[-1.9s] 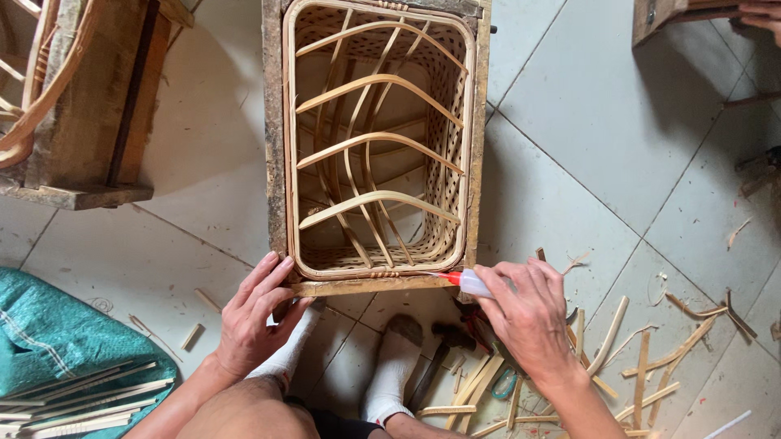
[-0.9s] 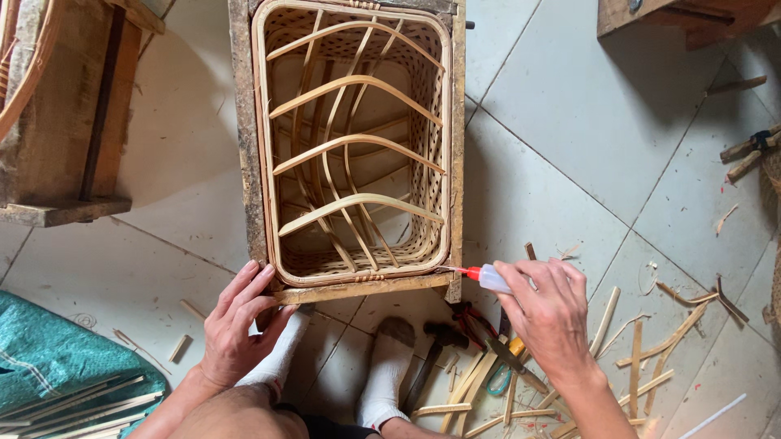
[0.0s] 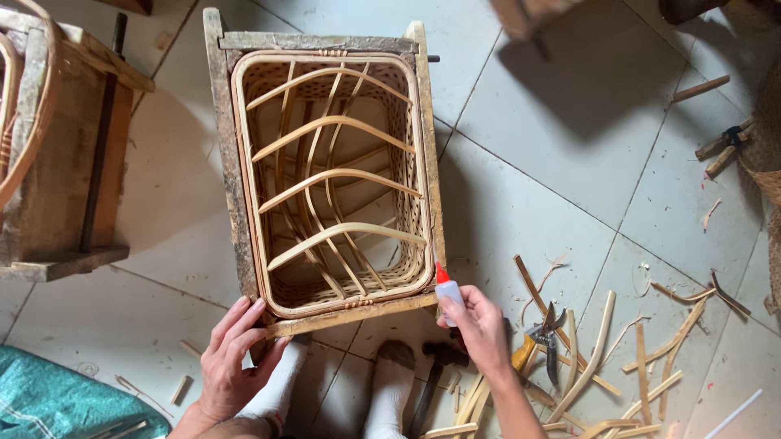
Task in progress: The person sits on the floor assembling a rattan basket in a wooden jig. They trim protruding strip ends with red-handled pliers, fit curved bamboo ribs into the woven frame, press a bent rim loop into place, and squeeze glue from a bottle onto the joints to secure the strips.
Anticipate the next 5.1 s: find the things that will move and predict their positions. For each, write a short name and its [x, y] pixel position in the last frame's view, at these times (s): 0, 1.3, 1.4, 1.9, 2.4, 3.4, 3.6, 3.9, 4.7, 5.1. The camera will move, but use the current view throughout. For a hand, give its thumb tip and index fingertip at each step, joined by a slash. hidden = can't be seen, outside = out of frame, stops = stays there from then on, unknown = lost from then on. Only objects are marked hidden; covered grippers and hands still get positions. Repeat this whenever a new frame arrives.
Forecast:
small glue bottle with red nozzle: [448, 294] [444, 245] [445, 245] [439, 201] [441, 180] [436, 140] [438, 149] [458, 139] [445, 129] [457, 131]
rattan basket in wooden jig: [331, 183] [331, 183] [331, 183] [331, 183] [331, 183] [331, 183] [331, 183] [333, 186] [317, 213] [318, 212]
left hand: [282, 338]/[263, 329] [284, 338]/[262, 330] [285, 340]/[262, 330] [289, 341]/[263, 331] [292, 341]/[267, 332] [294, 340]/[269, 336] [294, 341]/[261, 323] [278, 348]/[248, 287] [231, 353]/[211, 298] [225, 354]/[212, 297]
right hand: [448, 299]/[445, 297] [446, 241]/[443, 253] [447, 242]/[443, 255] [439, 195]/[436, 212] [441, 176]/[436, 192] [437, 127]/[430, 148] [440, 138]/[432, 158] [452, 148]/[451, 140] [450, 148]/[454, 114] [464, 145]/[467, 116]

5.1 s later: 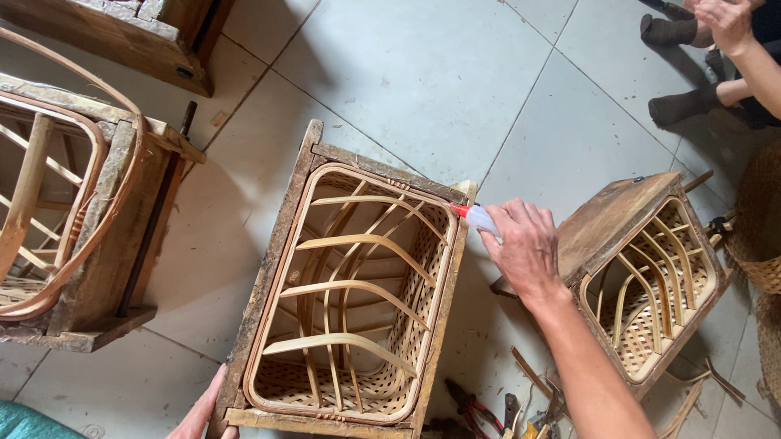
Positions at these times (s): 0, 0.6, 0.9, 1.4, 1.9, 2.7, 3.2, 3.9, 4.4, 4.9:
small glue bottle with red nozzle: [478, 218] [437, 201] [428, 194] [412, 184] [400, 170] [356, 160] [348, 159] [319, 198] [397, 227] [418, 234]
rattan basket in wooden jig: [351, 290] [350, 293] [350, 292] [351, 288] [350, 288] [343, 274] [342, 275] [343, 273] [331, 276] [356, 268]
left hand: [233, 418]/[227, 356] [238, 419]/[231, 359] [247, 419]/[233, 364] [251, 418]/[236, 360] [252, 416]/[239, 356] [237, 322]/[234, 296] [235, 320]/[229, 302] [225, 316]/[222, 300] [205, 308]/[208, 304] [241, 314]/[238, 304]
right hand: [483, 231]/[488, 207] [444, 214]/[446, 190] [429, 210]/[435, 183] [414, 198]/[417, 174] [407, 181]/[407, 162] [375, 150]/[357, 139] [363, 150]/[354, 138] [336, 191]/[321, 181] [396, 246]/[396, 212] [405, 251]/[417, 222]

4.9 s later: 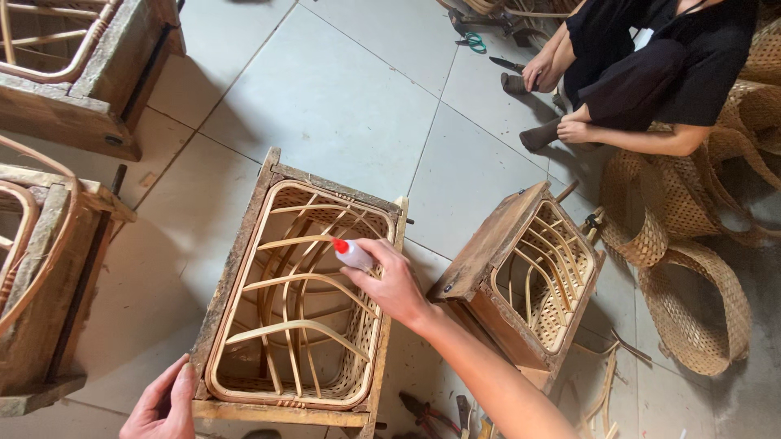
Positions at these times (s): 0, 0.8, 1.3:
small glue bottle with red nozzle: [354, 255] [378, 285] [409, 254]
right hand: [345, 271]/[351, 245] [370, 301]/[378, 276] [404, 267]/[404, 256]

